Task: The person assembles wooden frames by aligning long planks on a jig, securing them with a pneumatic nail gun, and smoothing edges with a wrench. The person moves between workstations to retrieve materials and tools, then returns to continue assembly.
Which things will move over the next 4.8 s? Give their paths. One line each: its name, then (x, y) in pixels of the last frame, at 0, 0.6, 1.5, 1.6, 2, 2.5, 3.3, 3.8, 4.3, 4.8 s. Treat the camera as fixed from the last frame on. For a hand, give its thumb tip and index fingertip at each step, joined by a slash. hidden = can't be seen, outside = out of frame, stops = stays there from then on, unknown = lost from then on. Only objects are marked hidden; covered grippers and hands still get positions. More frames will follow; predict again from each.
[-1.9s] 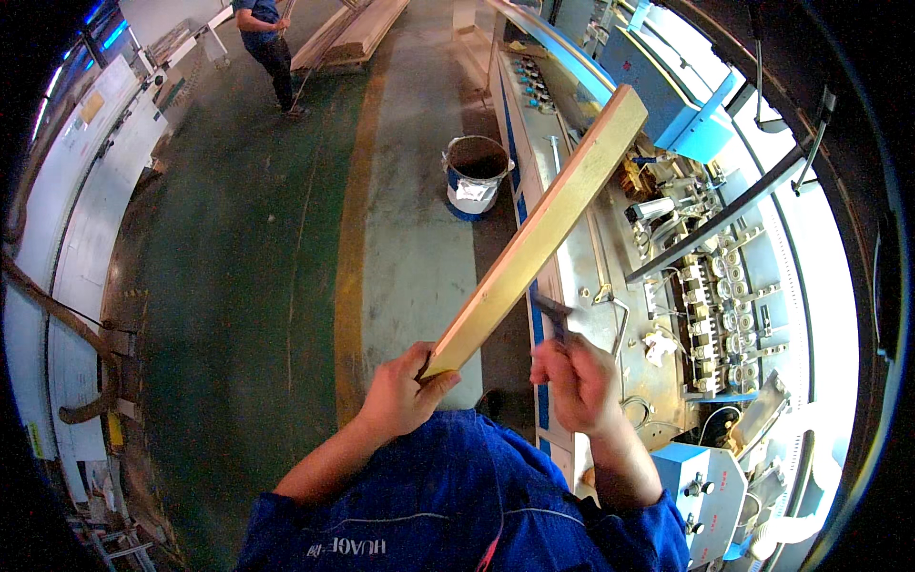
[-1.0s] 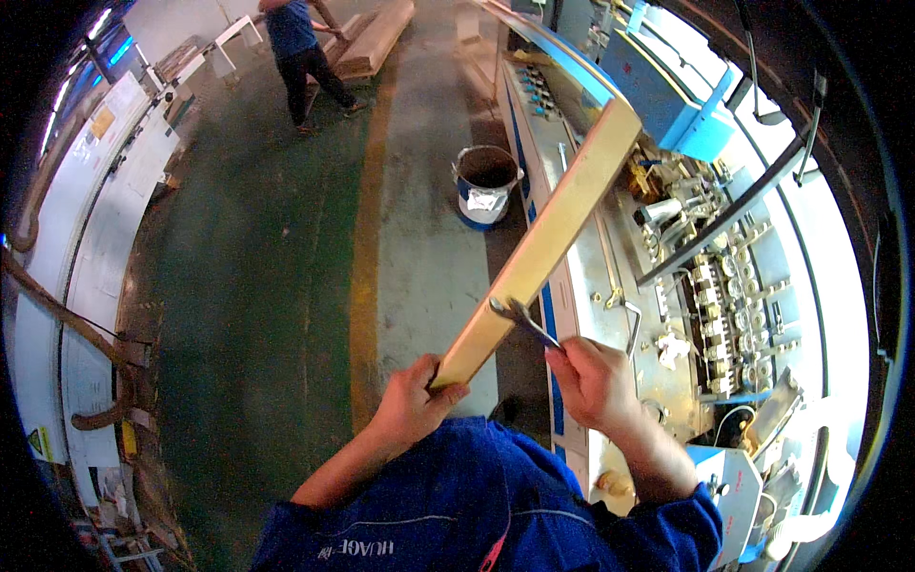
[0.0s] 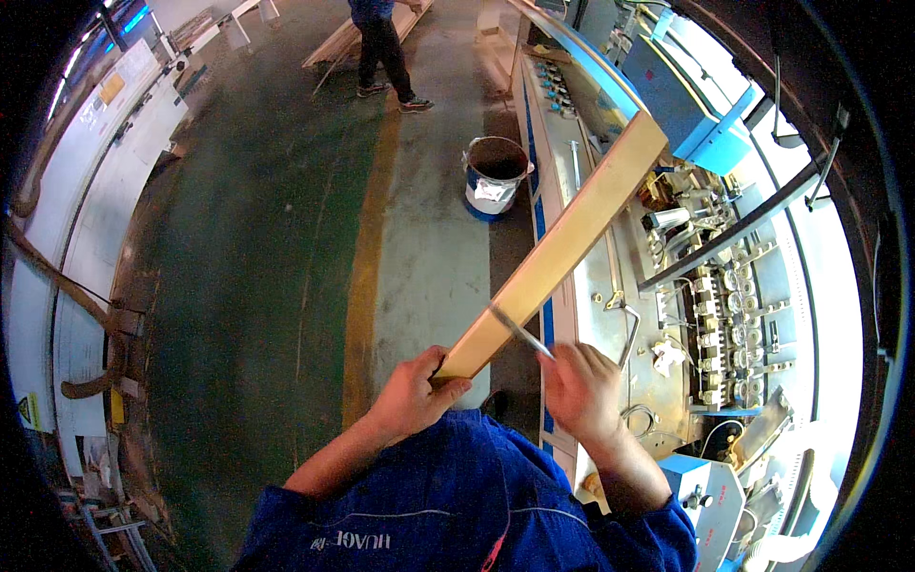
long wooden plank: (546, 263) (536, 283) (545, 280) (546, 280) (552, 290) (560, 296) (581, 284) (585, 287) (567, 298) (561, 305)
open-end steel wrench: (529, 337) (522, 352) (529, 344) (530, 345) (516, 362) (526, 359) (521, 356) (535, 340) (531, 331) (526, 342)
left hand: (466, 382)/(454, 364) (470, 392)/(468, 360) (503, 355)/(486, 338) (504, 352)/(487, 337) (505, 374)/(490, 342) (506, 362)/(504, 353) (513, 366)/(518, 377) (526, 357)/(525, 364) (497, 331)/(525, 353) (505, 315)/(526, 350)
right hand: (541, 364)/(554, 357) (530, 369)/(565, 363) (531, 360)/(574, 366) (530, 361)/(571, 370) (520, 377)/(556, 387) (525, 374)/(558, 386) (514, 369)/(550, 385) (544, 353)/(549, 374) (553, 345)/(572, 344) (545, 359)/(569, 366)

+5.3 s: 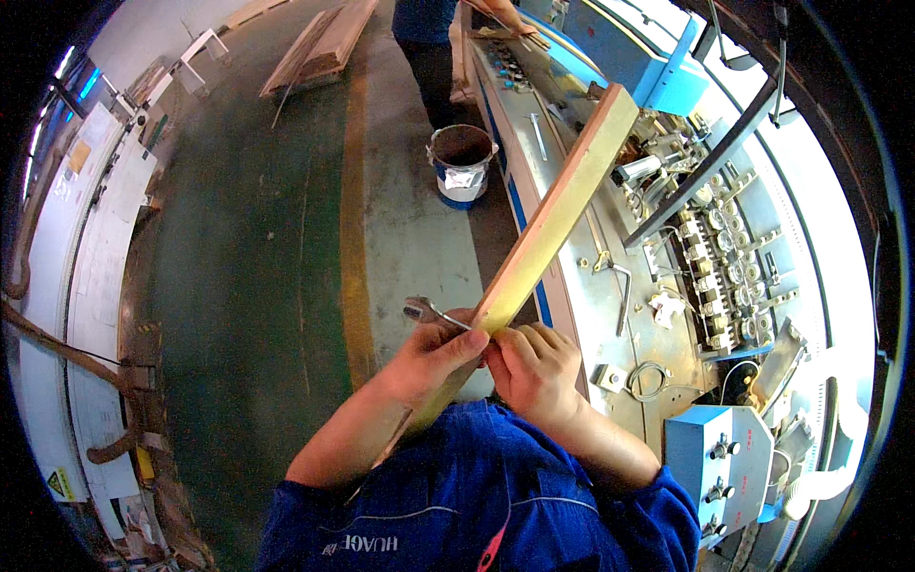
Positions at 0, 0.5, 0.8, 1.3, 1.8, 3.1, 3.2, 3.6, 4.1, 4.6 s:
long wooden plank: (523, 266) (531, 254) (535, 250) (530, 263) (536, 247) (503, 245) (501, 245) (501, 244) (503, 246) (504, 250)
open-end steel wrench: (460, 325) (479, 315) (485, 306) (485, 319) (469, 324) (525, 265) (525, 262) (528, 253) (529, 259) (530, 262)
left hand: (481, 326)/(496, 328) (481, 321)/(494, 336) (475, 313)/(497, 333) (506, 371)/(507, 327) (514, 370)/(501, 326) (455, 305)/(451, 295) (449, 304)/(446, 292) (450, 296)/(444, 287) (453, 299)/(447, 289) (452, 305)/(447, 292)
right hand: (490, 348)/(500, 343) (498, 332)/(513, 323) (497, 327)/(513, 324) (520, 339)/(519, 319) (491, 349)/(500, 342) (483, 283)/(490, 280) (481, 279)/(488, 276) (482, 280)/(486, 277) (486, 282)/(491, 277) (485, 285)/(488, 287)

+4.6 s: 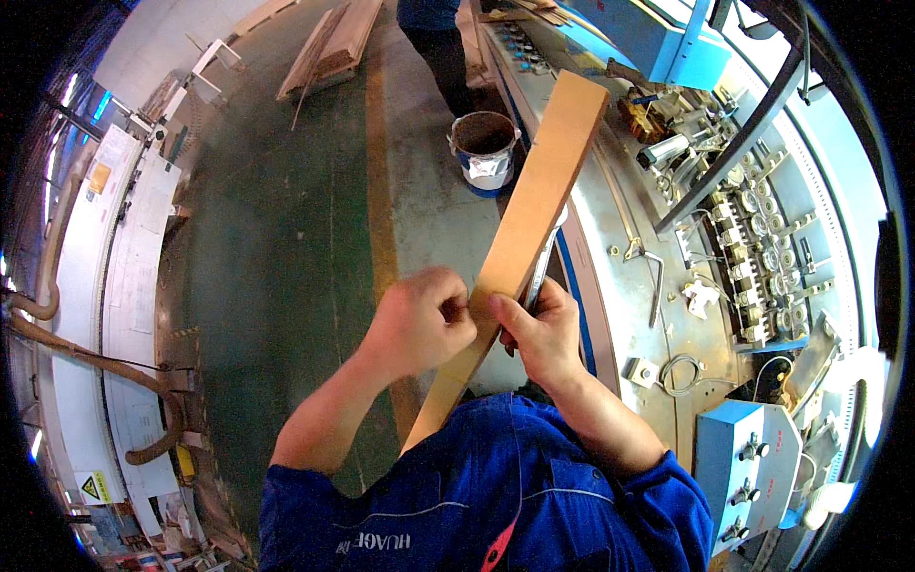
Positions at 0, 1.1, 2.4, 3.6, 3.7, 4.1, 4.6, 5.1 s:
long wooden plank: (512, 257) (542, 240) (532, 263) (502, 235) (498, 235) (494, 235) (495, 231) (496, 239)
open-end steel wrench: (540, 269) (487, 325) (524, 324) (526, 277) (523, 277) (524, 266) stops
left hand: (460, 318)/(453, 305) (488, 339)/(503, 330) (510, 356)/(511, 334) (469, 304)/(466, 293) (462, 304)/(462, 295) (453, 300)/(449, 294) (458, 305)/(452, 301) (451, 300)/(448, 294)
right hand: (492, 296)/(498, 296) (505, 357)/(514, 361) (546, 334)/(551, 321) (481, 293)/(511, 289) (481, 294)/(497, 282) stops

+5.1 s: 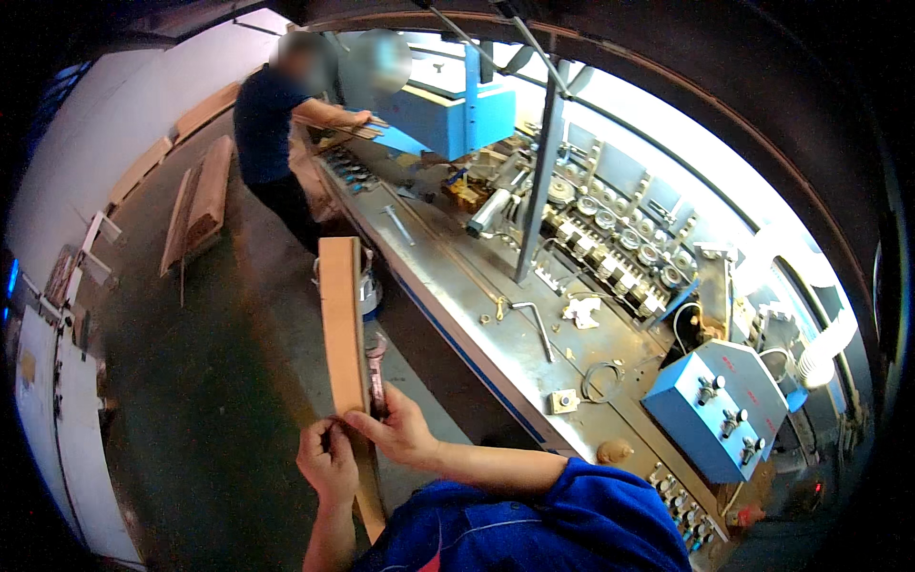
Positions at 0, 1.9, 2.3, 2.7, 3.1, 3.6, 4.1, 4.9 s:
long wooden plank: (346, 369) (340, 376) (353, 379) (357, 382) (358, 382) (363, 382) (363, 388) (382, 378)
open-end steel wrench: (376, 379) (369, 387) (381, 384) (385, 384) (386, 384) (391, 385) (391, 389) (408, 396)
left hand: (335, 427)/(331, 423) (335, 438)/(330, 433) (341, 438)/(336, 438) (347, 443)/(339, 438) (347, 440)/(341, 437) (348, 437)/(342, 440) (350, 444)/(346, 443) (388, 481)/(382, 462)
right hand: (347, 414)/(357, 396) (345, 424)/(351, 403) (351, 424)/(355, 404) (357, 426)/(359, 403) (357, 424)/(358, 404) (361, 424)/(365, 403) (365, 427)/(365, 405) (401, 405)/(391, 417)

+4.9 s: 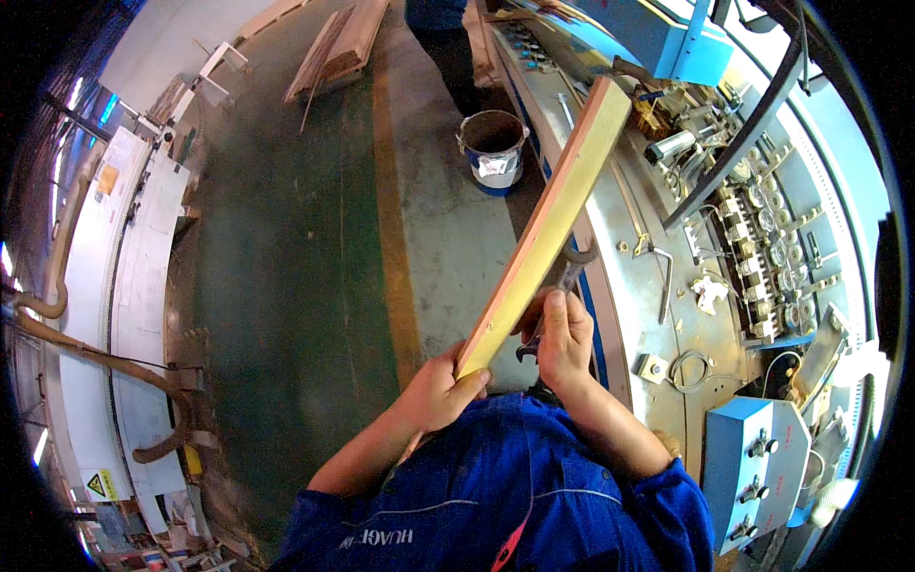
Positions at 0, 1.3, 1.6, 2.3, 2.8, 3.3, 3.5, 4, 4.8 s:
long wooden plank: (532, 257) (489, 284) (428, 346) (260, 406) (258, 468) (240, 539) (242, 563) outside outside
open-end steel wrench: (560, 290) (565, 238) (502, 238) (264, 303) hidden hidden hidden hidden hidden
left hand: (485, 374)/(485, 349) (448, 381)/(443, 378) (417, 418)/(406, 412) (280, 448)/(279, 438) (262, 432)/(250, 431) (230, 515)/(221, 510) (235, 550)/(236, 555) outside outside
right hand: (549, 297)/(528, 304) (537, 251)/(536, 250) (471, 265)/(468, 250) (253, 337)/(259, 292) (173, 288)/(184, 280) (158, 416)/(160, 400) (178, 471)/(175, 455) outside outside

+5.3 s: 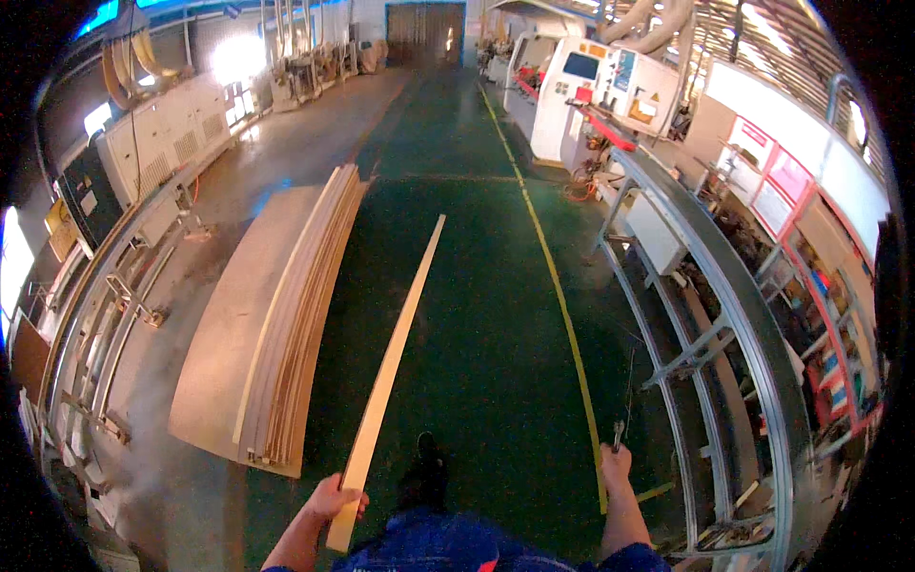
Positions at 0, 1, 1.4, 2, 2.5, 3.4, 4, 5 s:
long wooden plank: (386, 379) (441, 151) (457, 122) (464, 108) (463, 99) (464, 104) (475, 83) (478, 71)
open-end steel wrench: (618, 438) (544, 196) (533, 161) (521, 128) (511, 81) (534, 94) (524, 83) (526, 83)
left hand: (358, 494)/(355, 486) (433, 181)/(429, 188) (446, 138)/(448, 144) (452, 118)/(453, 123) (454, 104)/(455, 108) (458, 114)/(457, 115) (473, 84)/(472, 87) (479, 69)/(477, 73)
right hand: (599, 450)/(601, 459) (541, 202)/(544, 208) (524, 201)/(526, 205) (519, 130)/(520, 132) (512, 80)/(510, 81) (533, 93)/(536, 94) (522, 83)/(524, 84) (526, 81)/(526, 83)

